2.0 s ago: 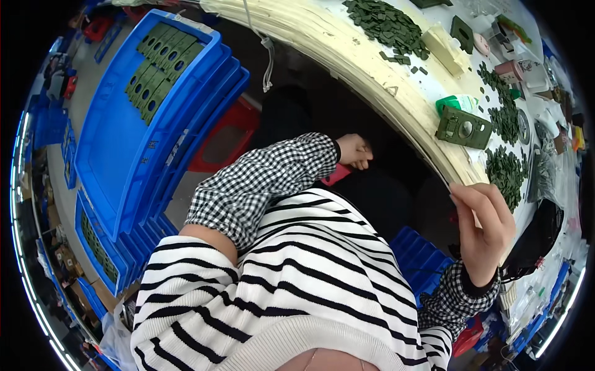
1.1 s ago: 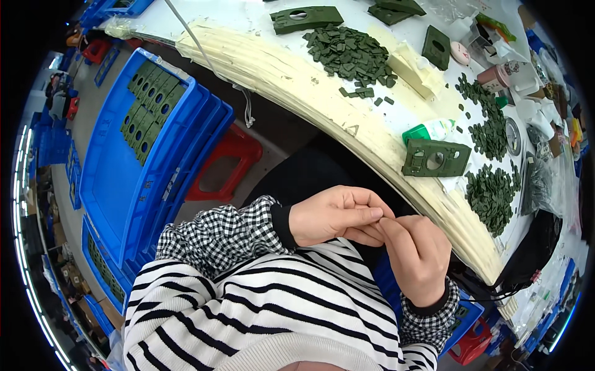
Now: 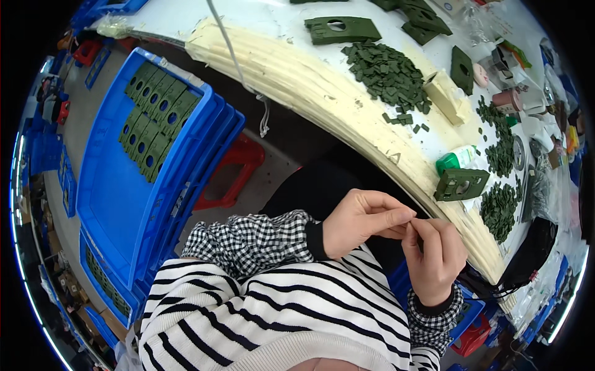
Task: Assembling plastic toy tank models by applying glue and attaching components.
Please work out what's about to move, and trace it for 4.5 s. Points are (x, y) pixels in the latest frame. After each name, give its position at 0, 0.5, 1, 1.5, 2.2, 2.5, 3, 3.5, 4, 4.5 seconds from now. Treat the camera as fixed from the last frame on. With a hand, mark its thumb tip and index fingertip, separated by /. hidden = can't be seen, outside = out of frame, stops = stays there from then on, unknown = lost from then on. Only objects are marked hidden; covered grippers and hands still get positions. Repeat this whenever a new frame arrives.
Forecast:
stack of blue plastic crates: (147, 167) (147, 167) (147, 167) (147, 167) (147, 167) (147, 167) (141, 173) (148, 145) stops
red plastic stool: (231, 173) (231, 173) hidden hidden (235, 170) (236, 168) (245, 175) (239, 189) (283, 154) (283, 154)
left hand: (404, 212)/(412, 216) (443, 160)/(447, 175) (418, 117)/(420, 110) (411, 101)/(414, 99) (197, 177)/(207, 174) (198, 165)/(208, 163) (207, 164)/(216, 162) (223, 170)/(232, 170) (326, 208)/(330, 197) (438, 157)/(423, 170)
right hand: (412, 225)/(418, 220) (449, 212)/(461, 189) (460, 151)/(463, 154) (461, 128)/(462, 129) (359, 238)/(365, 227) (257, 190)/(240, 168) (207, 145)/(188, 126) (241, 168)/(226, 135) (465, 218)/(488, 185) (466, 193)/(471, 168)

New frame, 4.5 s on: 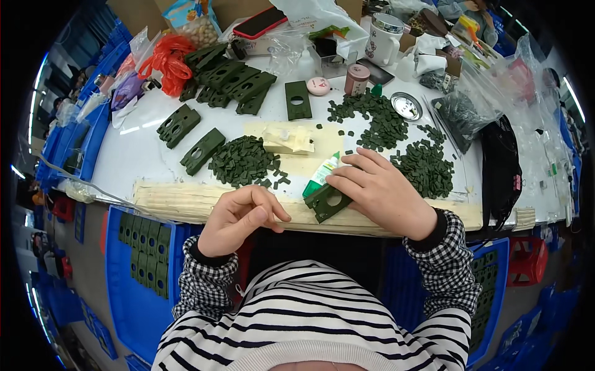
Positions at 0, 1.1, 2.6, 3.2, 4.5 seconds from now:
green toy tank hull: (331, 199) (179, 139) (212, 159) (223, 140) (243, 131)
green and white glue bottle: (322, 174) (315, 185) (318, 166) stops
small green plastic hatch piece: hidden hidden (283, 174) (290, 137) (297, 126)
left hand: (265, 207)/(269, 220) (159, 160)/(192, 113) (198, 172)/(230, 144) (202, 154)/(250, 125) (223, 140)/(265, 120)
right hand: (354, 195)/(335, 177) (302, 189)/(308, 184) (295, 192)/(294, 190) (293, 141)/(293, 135) (300, 128)/(301, 127)

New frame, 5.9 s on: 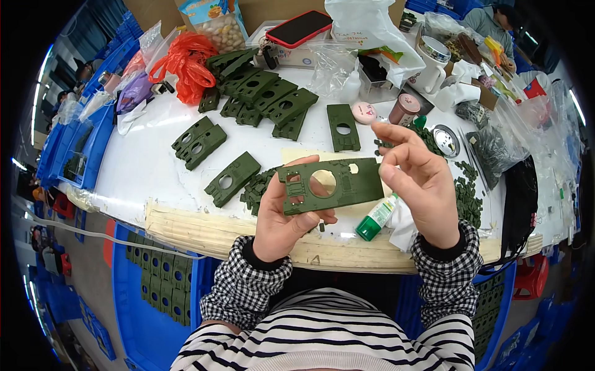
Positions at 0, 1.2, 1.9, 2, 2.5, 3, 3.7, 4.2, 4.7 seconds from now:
green toy tank hull: (330, 185) (354, 237) (353, 236) (352, 236) (351, 234) (349, 233) (313, 240) (302, 213) (246, 193)
small green plastic hatch piece: (379, 168) (341, 214) (339, 215) (339, 215) (339, 213) (337, 217) hidden hidden hidden
left hand: (314, 220)/(310, 159) (339, 236)/(348, 186) (337, 237)/(343, 185) (337, 238)/(342, 185) (336, 238)/(339, 185) (337, 241)/(341, 185) (309, 211)/(347, 204) (298, 195)/(340, 187) (227, 222)/(259, 148)
right hand: (382, 173)/(378, 171) (348, 217)/(349, 215) (346, 220)/(349, 217) (346, 218)/(349, 215) (345, 218)/(351, 215) (345, 223)/(355, 219) (354, 225)/(344, 176) (346, 241)/(349, 186) (408, 187)/(415, 172)

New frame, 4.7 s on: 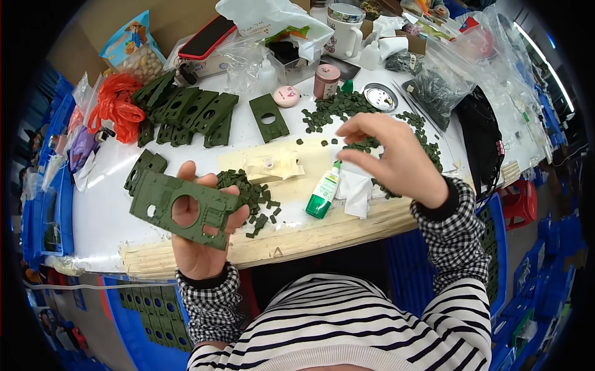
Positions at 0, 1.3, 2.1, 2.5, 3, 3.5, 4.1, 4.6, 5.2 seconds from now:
green toy tank hull: (184, 209) (207, 146) (211, 150) (209, 149) (207, 149) (207, 150) (217, 145) (210, 146) (199, 148)
small green plastic hatch piece: hidden (308, 122) (308, 133) (339, 117) hidden hidden hidden hidden hidden
left hand: (173, 240)/(187, 164) (192, 159)/(216, 121) (200, 164)/(215, 130) unknown
right hand: (343, 154)/(347, 137) (320, 125)/(311, 117) (318, 136)/(311, 129) (350, 119)/(339, 111) (365, 139)/(362, 138) (353, 149)/(353, 146) (352, 145)/(354, 142) unknown

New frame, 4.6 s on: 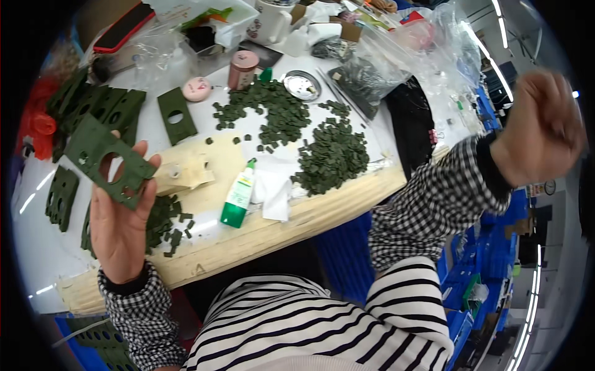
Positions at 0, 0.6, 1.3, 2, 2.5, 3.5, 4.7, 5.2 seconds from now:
green toy tank hull: (110, 161) (100, 165) (104, 162) (119, 156) (123, 157) (121, 165) (130, 158) (132, 157)
small green plastic hatch piece: hidden hidden hidden (327, 139) (204, 152) (185, 159) (165, 197) (164, 198)
left hand: (94, 183)/(114, 141) (89, 186)/(103, 145) (93, 186)/(108, 141) (108, 181)/(124, 139) (110, 183)/(132, 140) (106, 192)/(129, 141) (134, 192)/(131, 137) (135, 191)/(129, 138)

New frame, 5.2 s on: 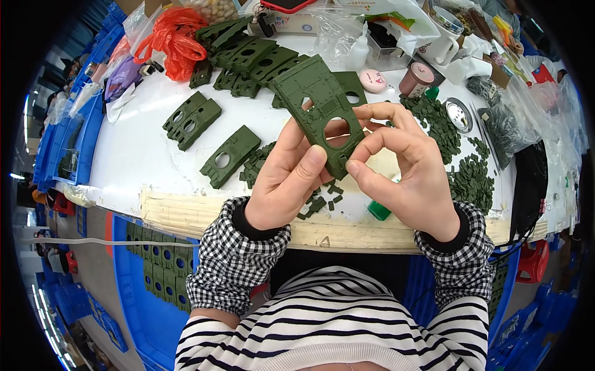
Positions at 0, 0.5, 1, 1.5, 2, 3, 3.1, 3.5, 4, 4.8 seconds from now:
green toy tank hull: (321, 115) (322, 116) (322, 118) (291, 117) (295, 117) (378, 194) (376, 184) (300, 194) (174, 178) (146, 174)
left hand: (319, 147)/(316, 97) (320, 149)/(316, 96) (314, 145)/(325, 101) (317, 152)/(287, 81) (320, 156)/(284, 82) (339, 167)/(370, 156) (335, 182)/(347, 137) (312, 209)/(278, 155) (182, 197)/(157, 174) (189, 164)/(166, 154)
right hand: (354, 171)/(359, 164) (356, 170)/(362, 165) (356, 171)/(362, 156) (353, 175)/(358, 153) (351, 176)/(357, 156) (404, 128)/(385, 107) (411, 125)/(398, 100) (389, 148)/(383, 105) (388, 147)/(380, 132) (388, 148)/(383, 134)

